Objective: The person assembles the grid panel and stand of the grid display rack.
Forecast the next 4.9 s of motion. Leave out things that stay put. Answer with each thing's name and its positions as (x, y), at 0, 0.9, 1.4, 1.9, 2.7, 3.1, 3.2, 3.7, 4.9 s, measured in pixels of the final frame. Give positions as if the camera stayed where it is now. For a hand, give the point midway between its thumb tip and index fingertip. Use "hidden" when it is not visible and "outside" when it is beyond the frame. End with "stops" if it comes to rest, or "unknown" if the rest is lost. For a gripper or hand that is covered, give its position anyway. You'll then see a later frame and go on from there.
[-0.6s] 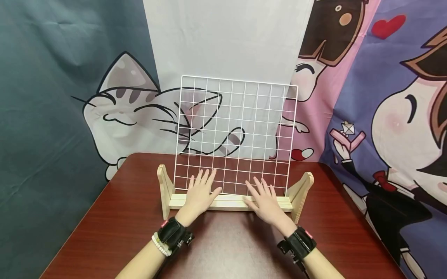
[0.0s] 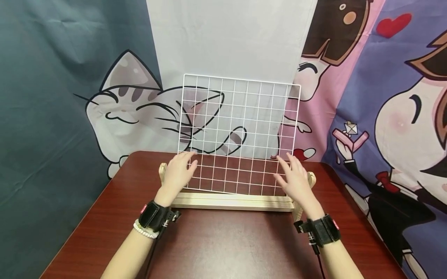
white wire grid panel: (237, 137) (237, 137) (237, 137) (237, 137) (237, 137) (237, 137) (237, 136) (235, 127) (241, 92)
left hand: (195, 157) (158, 144) (170, 159) (177, 166) (178, 173) (177, 173) (177, 172) (173, 165) (167, 141)
right hand: (276, 167) (319, 158) (309, 169) (292, 174) (289, 178) (290, 177) (290, 176) (292, 167) (309, 143)

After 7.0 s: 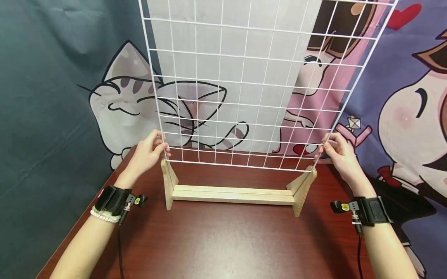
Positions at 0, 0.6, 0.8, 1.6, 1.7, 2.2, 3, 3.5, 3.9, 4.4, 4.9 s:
white wire grid panel: (246, 91) (248, 94) (248, 94) (248, 98) (249, 99) (249, 100) (248, 101) (247, 101) (248, 103) (247, 105) (246, 106)
right hand: (323, 143) (322, 148) (321, 149) (321, 153) (321, 153) (320, 154) stops

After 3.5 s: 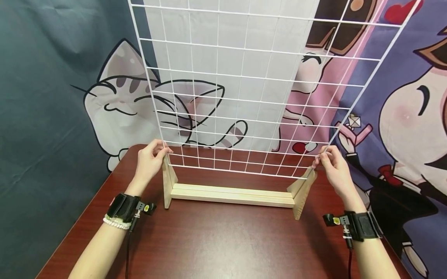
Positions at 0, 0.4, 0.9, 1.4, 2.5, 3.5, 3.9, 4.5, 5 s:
white wire grid panel: (245, 100) (246, 102) (245, 104) (244, 105) (243, 108) (242, 111) stops

